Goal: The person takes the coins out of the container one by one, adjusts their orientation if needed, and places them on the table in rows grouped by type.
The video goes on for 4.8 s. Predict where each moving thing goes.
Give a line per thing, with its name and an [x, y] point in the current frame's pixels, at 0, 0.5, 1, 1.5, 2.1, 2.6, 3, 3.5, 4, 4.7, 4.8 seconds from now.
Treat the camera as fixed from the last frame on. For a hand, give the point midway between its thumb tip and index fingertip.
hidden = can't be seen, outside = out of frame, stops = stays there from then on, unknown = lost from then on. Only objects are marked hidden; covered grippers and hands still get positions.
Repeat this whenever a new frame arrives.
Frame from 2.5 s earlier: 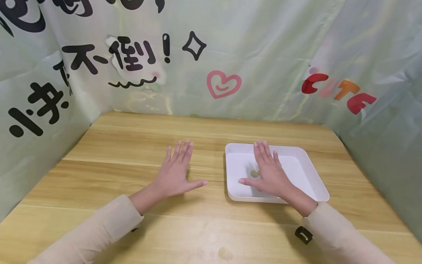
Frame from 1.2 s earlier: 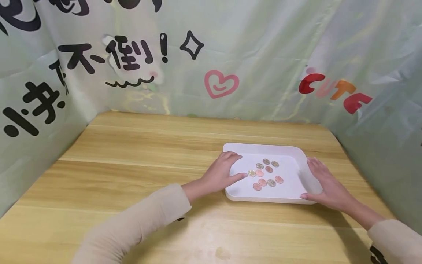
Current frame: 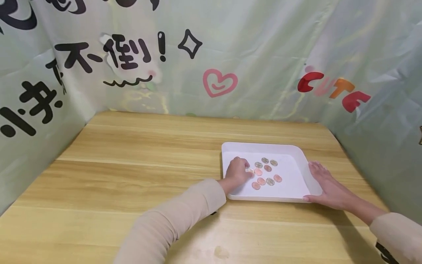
silver coin: [251, 171] [251, 170] [250, 172] [244, 172] [223, 158] [207, 158] stops
left hand: [254, 172] [254, 173] [251, 173] [249, 172] [225, 157] [208, 158] [205, 160] [207, 159] [211, 153] [244, 166] [248, 169]

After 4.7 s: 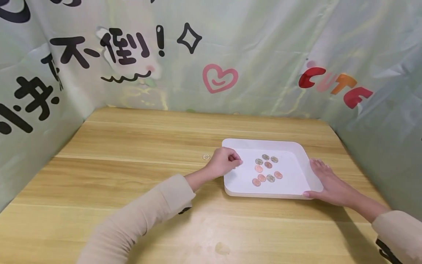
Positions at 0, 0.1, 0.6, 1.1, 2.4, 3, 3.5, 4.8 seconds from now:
copper coin: [256, 182] [256, 182] [256, 182] [257, 183] [251, 168] [224, 163] [209, 172] [205, 175]
left hand: [245, 163] [249, 167] [261, 179] [261, 184] [251, 166] [227, 164] [210, 172] [222, 160]

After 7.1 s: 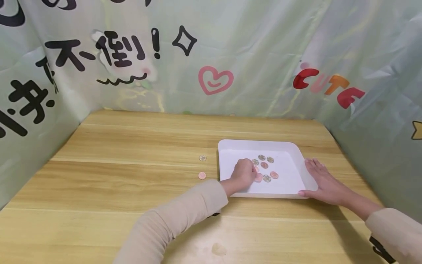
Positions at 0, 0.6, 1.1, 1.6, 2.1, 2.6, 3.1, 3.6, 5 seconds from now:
copper coin: [258, 177] [247, 163] [226, 163] [200, 167] [187, 174] stops
left hand: [260, 178] [248, 163] [227, 164] [200, 168] [187, 176] [186, 177] [192, 168] [220, 160] [263, 167]

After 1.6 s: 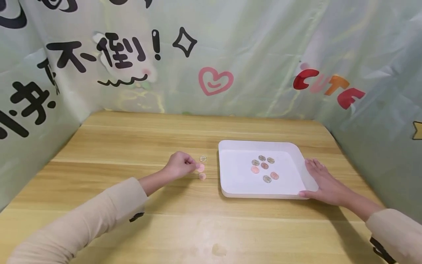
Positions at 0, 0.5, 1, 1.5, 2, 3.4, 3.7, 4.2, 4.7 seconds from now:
copper coin: [200, 168] [187, 175] stops
left hand: [201, 169] [187, 177] [186, 178] [193, 168] [220, 161] [263, 167] [258, 171] stops

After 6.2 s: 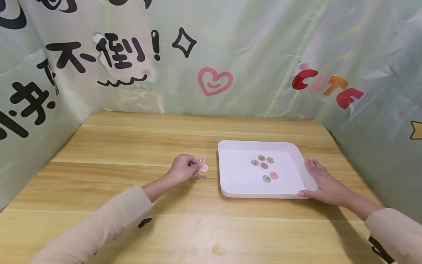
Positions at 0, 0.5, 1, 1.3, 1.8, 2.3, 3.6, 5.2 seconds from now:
copper coin: [204, 168] [181, 170] [170, 176] stops
left hand: [203, 169] [180, 172] [169, 178] [167, 179] [175, 164] [200, 159] [265, 165] unknown

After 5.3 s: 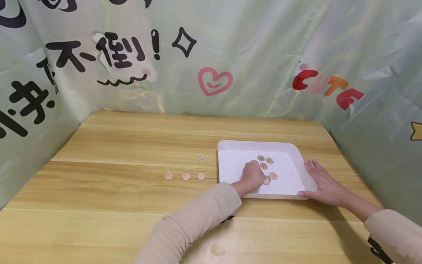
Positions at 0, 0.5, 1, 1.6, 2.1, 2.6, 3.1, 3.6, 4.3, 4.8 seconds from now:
silver coin: [266, 180] [261, 172] [235, 160] [206, 157] [189, 156] [186, 159] stops
left hand: [267, 175] [261, 173] [236, 162] [206, 158] [189, 158] [187, 160] [189, 153] [211, 150] [254, 161] [272, 166]

